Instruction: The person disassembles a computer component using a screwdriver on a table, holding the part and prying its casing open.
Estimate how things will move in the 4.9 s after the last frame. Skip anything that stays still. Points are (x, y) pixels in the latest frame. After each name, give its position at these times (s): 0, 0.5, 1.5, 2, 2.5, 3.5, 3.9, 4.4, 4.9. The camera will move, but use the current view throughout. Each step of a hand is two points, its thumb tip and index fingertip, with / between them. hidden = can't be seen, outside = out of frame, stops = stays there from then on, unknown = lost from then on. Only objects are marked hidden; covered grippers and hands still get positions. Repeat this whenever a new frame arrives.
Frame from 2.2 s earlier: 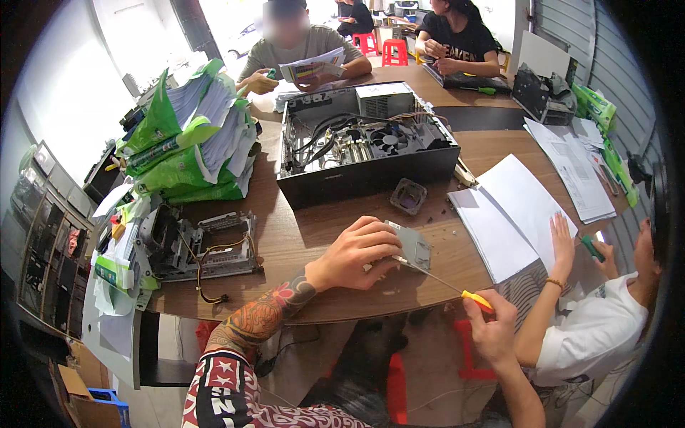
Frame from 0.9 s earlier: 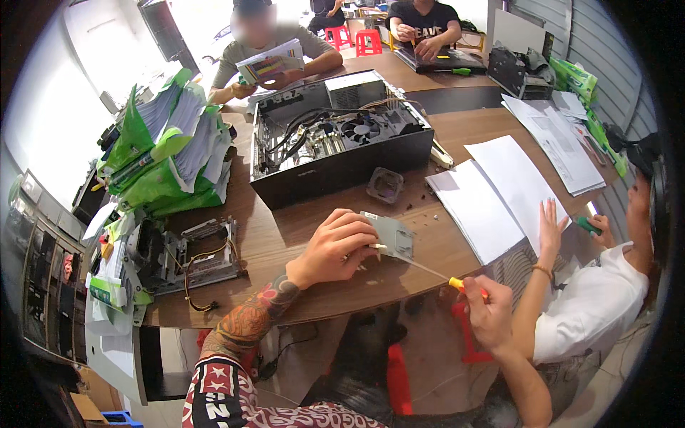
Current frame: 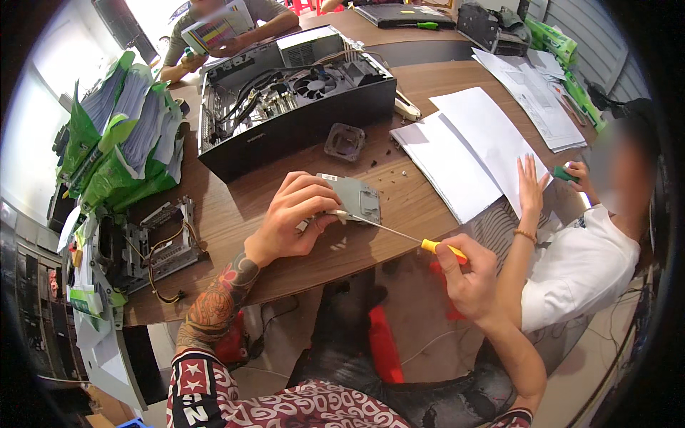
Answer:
yellow and red handled screwdriver: (413, 240) (412, 240) (412, 241) (406, 247) (411, 243) (404, 239) (406, 253) (400, 258) (402, 252)
left hand: (332, 219)/(335, 209) (332, 218)/(334, 210) (331, 220)/(335, 212) (335, 223)/(336, 217) (347, 226)/(341, 218) (341, 212)/(348, 207) (346, 217)/(353, 213) (342, 222)/(348, 218) (332, 225)/(350, 218)
right hand: (434, 248)/(440, 248) (431, 251)/(439, 249) (433, 252)/(440, 250) (422, 267)/(434, 248) (415, 257)/(429, 252) (406, 248)/(420, 246) (410, 266)/(422, 256) (403, 275)/(413, 262) (411, 266)/(415, 255)

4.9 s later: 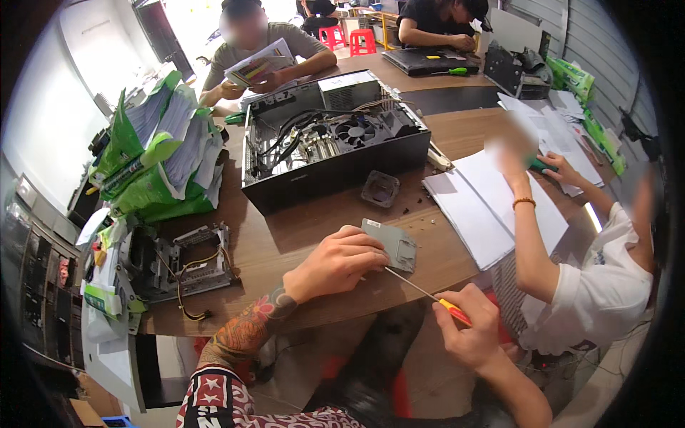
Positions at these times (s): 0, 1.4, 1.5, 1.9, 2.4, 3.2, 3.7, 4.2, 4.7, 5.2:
right hand: (437, 308)/(442, 299) (423, 317)/(432, 305) (423, 317)/(431, 305) (421, 315)/(431, 304) (421, 317)/(431, 305) (424, 315)/(435, 301) (427, 311)/(437, 298) (430, 311)/(439, 297) (434, 309)/(442, 296) (440, 305)/(446, 294)

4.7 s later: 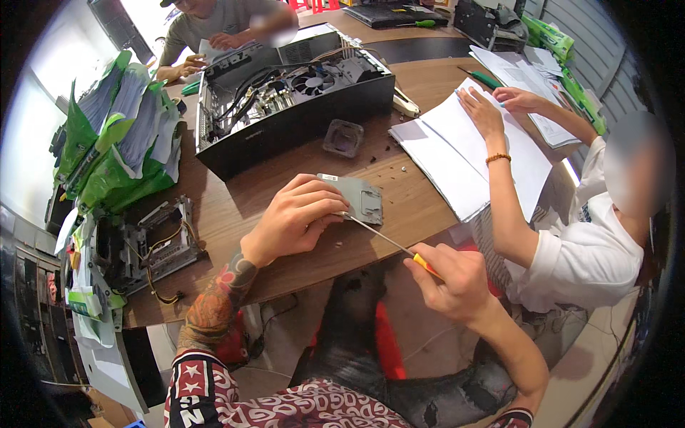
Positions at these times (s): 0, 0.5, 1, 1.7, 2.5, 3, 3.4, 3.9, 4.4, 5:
yellow and red handled screwdriver: (405, 249) (410, 243) (411, 238) (417, 223) (429, 219) (421, 228) (418, 247) (410, 242) (407, 244) (403, 247)
left hand: (336, 217)/(344, 210) (340, 216)/(350, 208) (344, 218)/(351, 207) (343, 220)/(352, 205) (342, 225)/(352, 210) (332, 227)/(347, 213) stops
right hand: (408, 264)/(416, 249) (415, 258)/(420, 246) (414, 249)/(425, 241) (420, 222)/(425, 217) (438, 224)/(447, 212) (432, 231)/(441, 234) (426, 258)/(436, 253) (414, 253)/(425, 245) (414, 257)/(421, 244) (408, 257)/(419, 248)

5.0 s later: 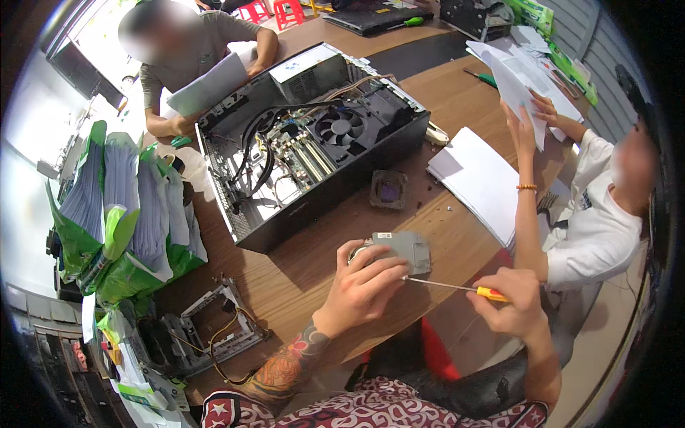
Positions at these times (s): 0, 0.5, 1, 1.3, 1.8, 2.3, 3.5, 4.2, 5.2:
yellow and red handled screwdriver: (467, 289) (482, 261) (460, 252) (453, 254) (453, 254) (463, 276) (451, 295) (431, 306) (442, 315)
left hand: (398, 283)/(406, 270) (387, 281)/(398, 266) (386, 280)/(400, 268) (385, 280)/(399, 269) (382, 282)/(397, 270) (383, 282)/(396, 270) (394, 281)/(404, 267) (381, 279)/(393, 266) (383, 280)/(397, 269)
right hand: (471, 295)/(481, 288) (480, 276)/(491, 269) (464, 269)/(473, 256) (462, 272)/(467, 255) (461, 273)/(465, 258) (472, 288)/(475, 279) (464, 314)/(464, 306) (441, 329)/(445, 327) (441, 332)/(450, 333)

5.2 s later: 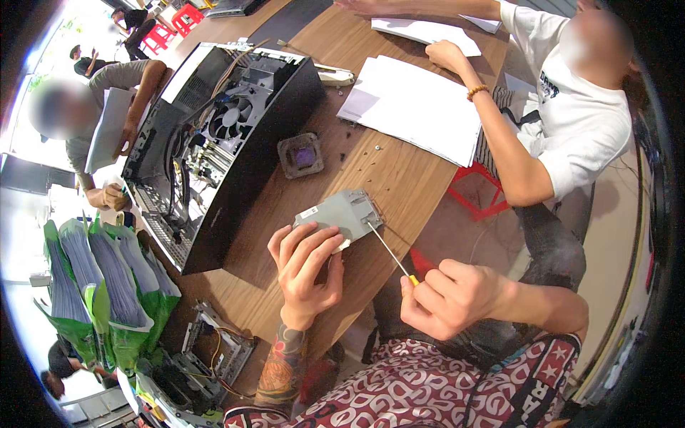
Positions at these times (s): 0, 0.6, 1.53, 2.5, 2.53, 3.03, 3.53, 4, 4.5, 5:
yellow and red handled screwdriver: (406, 272) (408, 263) (402, 270) (401, 272) (402, 267) (403, 266) (401, 266) (399, 269) (391, 275) (394, 271)
right hand: (412, 290)/(423, 289) (416, 285)/(425, 282) (413, 292)/(422, 289) (408, 295)/(416, 289) (410, 292)/(418, 286) (411, 292)/(419, 285) (406, 296)/(415, 287) stops

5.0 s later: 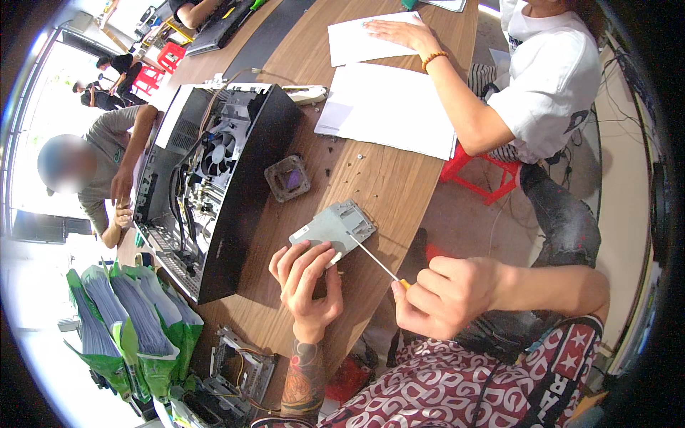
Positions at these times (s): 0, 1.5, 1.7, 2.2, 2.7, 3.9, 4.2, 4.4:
yellow and red handled screwdriver: (394, 276) (368, 188) (416, 200) (406, 230) (409, 231) (406, 223) (408, 234) (411, 241)
small grey metal-cased component: (332, 231) (328, 235) (330, 234) (331, 234) (329, 234) (327, 240) stops
left hand: (328, 268)/(332, 252) (333, 260)/(328, 250) (336, 256)/(328, 247) (346, 256)/(340, 247) (345, 257)/(339, 249) (337, 261)/(340, 255) (332, 266)/(340, 257) (329, 268)/(340, 257)
right hand: (407, 302)/(412, 291) (403, 194)/(382, 186) (435, 195)/(421, 189) (426, 229)/(418, 222) (430, 232)/(421, 225) (420, 228)/(415, 218) (427, 235)/(415, 228) (428, 238)/(418, 236)

